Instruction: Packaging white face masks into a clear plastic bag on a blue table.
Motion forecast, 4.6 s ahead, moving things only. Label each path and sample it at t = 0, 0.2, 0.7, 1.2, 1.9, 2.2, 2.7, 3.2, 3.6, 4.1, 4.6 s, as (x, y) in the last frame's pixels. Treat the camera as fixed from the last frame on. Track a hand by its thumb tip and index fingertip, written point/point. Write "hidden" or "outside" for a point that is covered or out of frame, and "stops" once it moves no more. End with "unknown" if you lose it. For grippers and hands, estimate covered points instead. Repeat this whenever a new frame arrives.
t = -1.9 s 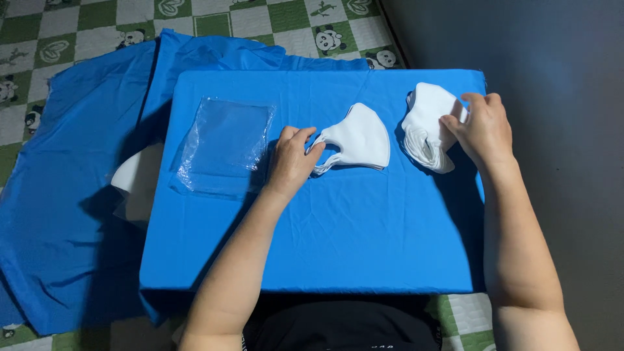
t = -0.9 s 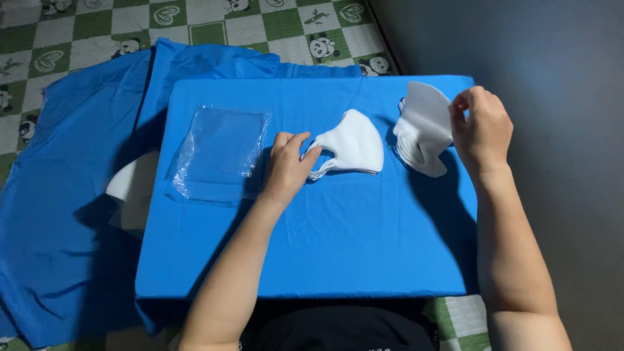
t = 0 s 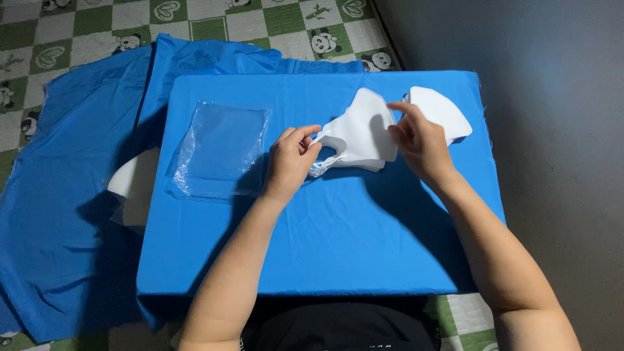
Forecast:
white face mask: (364, 127) (357, 136) (357, 138) (357, 138) (357, 138) (357, 138) hidden hidden hidden hidden hidden
white face mask: (439, 111) (439, 111) (439, 111) (439, 111) (431, 112) (430, 110) (386, 117) (358, 132) (355, 138) stops
left hand: (318, 146)/(318, 126) (315, 148)/(316, 131) (320, 157)/(313, 138) (321, 151)/(313, 135) (320, 149)/(312, 133) (321, 149)/(311, 131) (342, 154)/(320, 102) (318, 146)/(317, 123) (322, 155)/(316, 135) (321, 153)/(315, 135) (323, 149)/(312, 129)
right hand: (394, 129)/(393, 106) (385, 133)/(379, 117) (390, 132)/(385, 118) (441, 124)/(459, 101) (439, 124)/(453, 108) (443, 121)/(456, 107) (424, 116)/(434, 112) (387, 134)/(388, 107) (382, 143)/(374, 129) (425, 119)/(421, 96) (437, 125)/(457, 103)

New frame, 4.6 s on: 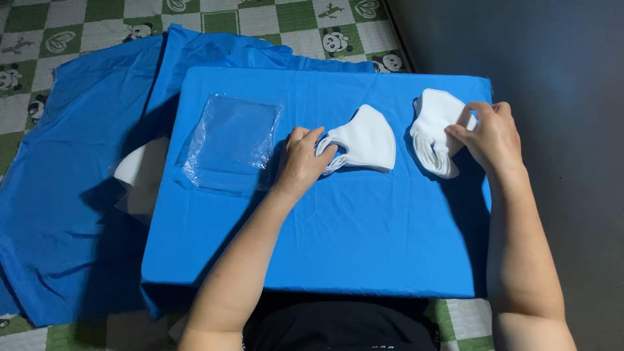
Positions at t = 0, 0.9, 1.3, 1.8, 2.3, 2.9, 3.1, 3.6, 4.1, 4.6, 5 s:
white face mask: (442, 116) (382, 125) (373, 131) (364, 138) (368, 138) (368, 138) (368, 138) (368, 138) hidden hidden hidden
white face mask: hidden hidden (444, 118) (444, 118) (444, 118) (440, 117) (442, 114) (442, 114) (411, 115) (374, 129) (365, 137)
left hand: (333, 147)/(323, 127) (349, 148)/(339, 103) (326, 143)/(330, 120) (323, 154)/(326, 134) (331, 150)/(323, 130) (330, 145)/(323, 126) (330, 145)/(322, 126) (329, 145)/(320, 124) (363, 165)/(346, 109) (326, 139)/(329, 118) (324, 153)/(326, 134)
right hand: (448, 130)/(468, 108) (411, 130)/(414, 111) (402, 131)/(402, 107) (393, 143)/(383, 131) (445, 120)/(446, 98) (450, 128)/(468, 107) (449, 129)/(474, 104) (453, 129)/(465, 102) (443, 121)/(446, 109) (406, 129)/(406, 103) (393, 139)/(384, 124)

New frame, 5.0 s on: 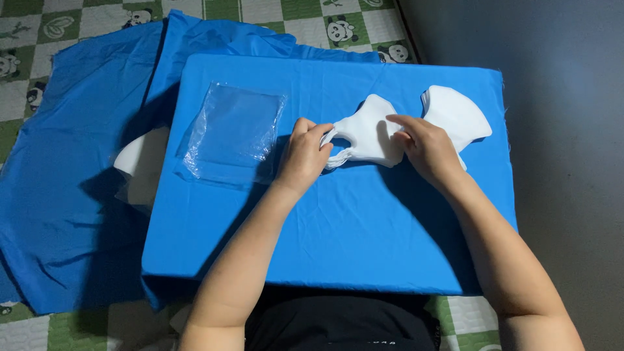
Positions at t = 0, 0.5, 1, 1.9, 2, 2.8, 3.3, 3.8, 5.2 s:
white face mask: (455, 114) (455, 114) (447, 113) (411, 117) (396, 119) (382, 131) (375, 126) (371, 130) (374, 131)
left hand: (328, 145)/(330, 126) (333, 143)/(329, 126) (337, 139)/(328, 119) (365, 151)/(354, 100) (367, 154)/(355, 99) (368, 146)/(377, 130) (331, 131)/(332, 112) (326, 145)/(330, 127) (330, 136)/(326, 118)
right hand: (399, 133)/(390, 117) (416, 126)/(411, 108) (457, 122)/(467, 120) (447, 113)/(453, 110) (426, 120)/(427, 108) (376, 145)/(382, 104) (396, 127)/(402, 97) (399, 134)/(393, 118) (459, 122)/(478, 102)

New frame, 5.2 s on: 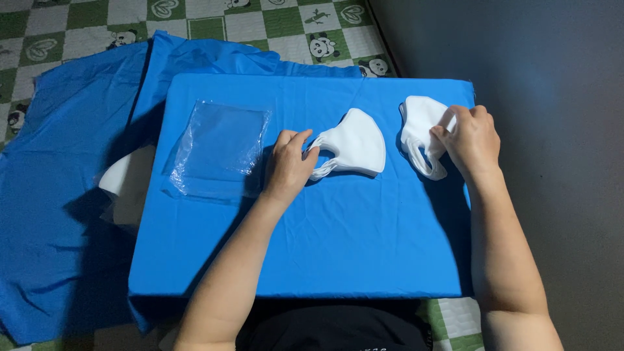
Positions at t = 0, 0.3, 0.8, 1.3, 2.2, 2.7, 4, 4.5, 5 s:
white face mask: (427, 121) (428, 120) (403, 125) (363, 124) (351, 139) (357, 142) (357, 142) (357, 142) hidden
white face mask: hidden hidden hidden (435, 121) (435, 121) (435, 121) (427, 122) (397, 113) (368, 122)
left hand: (315, 149)/(309, 131) (314, 148)/(309, 131) (345, 155)/(325, 108) (321, 141)/(314, 112) (316, 154)/(315, 136) (322, 155)/(315, 139) (319, 151)/(311, 134) (346, 157)/(325, 110) (318, 140)/(316, 115)
right hand: (436, 130)/(452, 111) (438, 133)/(457, 111) (431, 127)/(435, 110) (392, 131)/(396, 104) (381, 148)/(372, 132) (389, 144)/(384, 124) (448, 124)/(453, 116) (429, 125)/(426, 110) (402, 125)/(403, 99)

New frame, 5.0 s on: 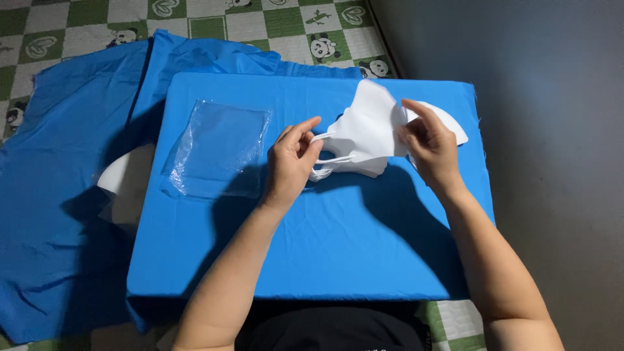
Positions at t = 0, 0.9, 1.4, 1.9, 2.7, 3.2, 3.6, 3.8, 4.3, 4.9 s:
white face mask: (370, 124) (353, 142) (353, 141) (358, 140) (358, 140) (358, 140) hidden hidden hidden hidden
white face mask: (444, 123) (444, 123) (444, 123) (444, 123) (428, 122) (435, 115) (379, 133) (373, 125) (360, 137) (353, 141)
left hand: (319, 141)/(317, 116) (324, 157)/(317, 137) (313, 155)/(314, 139) (321, 155)/(312, 134) (323, 156)/(312, 134) (333, 146)/(318, 117) (351, 165)/(336, 114) (330, 145)/(327, 114) (319, 149)/(321, 129) (313, 156)/(314, 138)
right hand: (403, 127)/(404, 101) (384, 145)/(377, 132) (384, 146)/(374, 133) (434, 133)/(450, 105) (429, 132)/(450, 109) (467, 102)/(465, 103) (412, 131)/(413, 120) (402, 127)/(405, 111) (388, 135)/(386, 117) (382, 144)/(374, 133)

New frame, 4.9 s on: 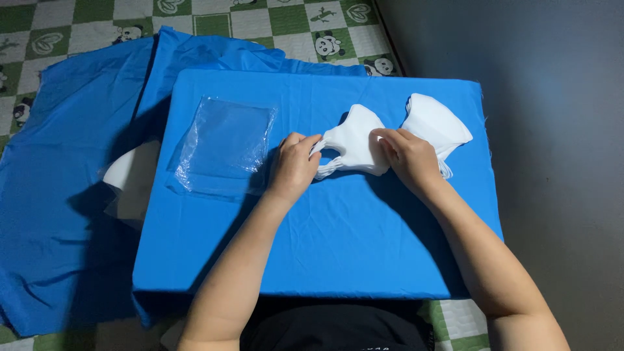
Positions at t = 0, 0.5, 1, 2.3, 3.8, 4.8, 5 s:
white face mask: (437, 122) (437, 122) (437, 122) (371, 127) (359, 137) stops
left hand: (317, 154)/(319, 136) (325, 152)/(316, 133) (326, 151)/(315, 132) (333, 141)/(330, 116) (316, 159)/(322, 136) (327, 156)/(316, 136) (326, 156)/(316, 136)
right hand: (387, 142)/(379, 131) (430, 124)/(431, 104) (436, 129)/(458, 102) (397, 134)/(398, 112) (387, 139)/(378, 126) (436, 134)/(458, 109) (436, 132)/(457, 108)

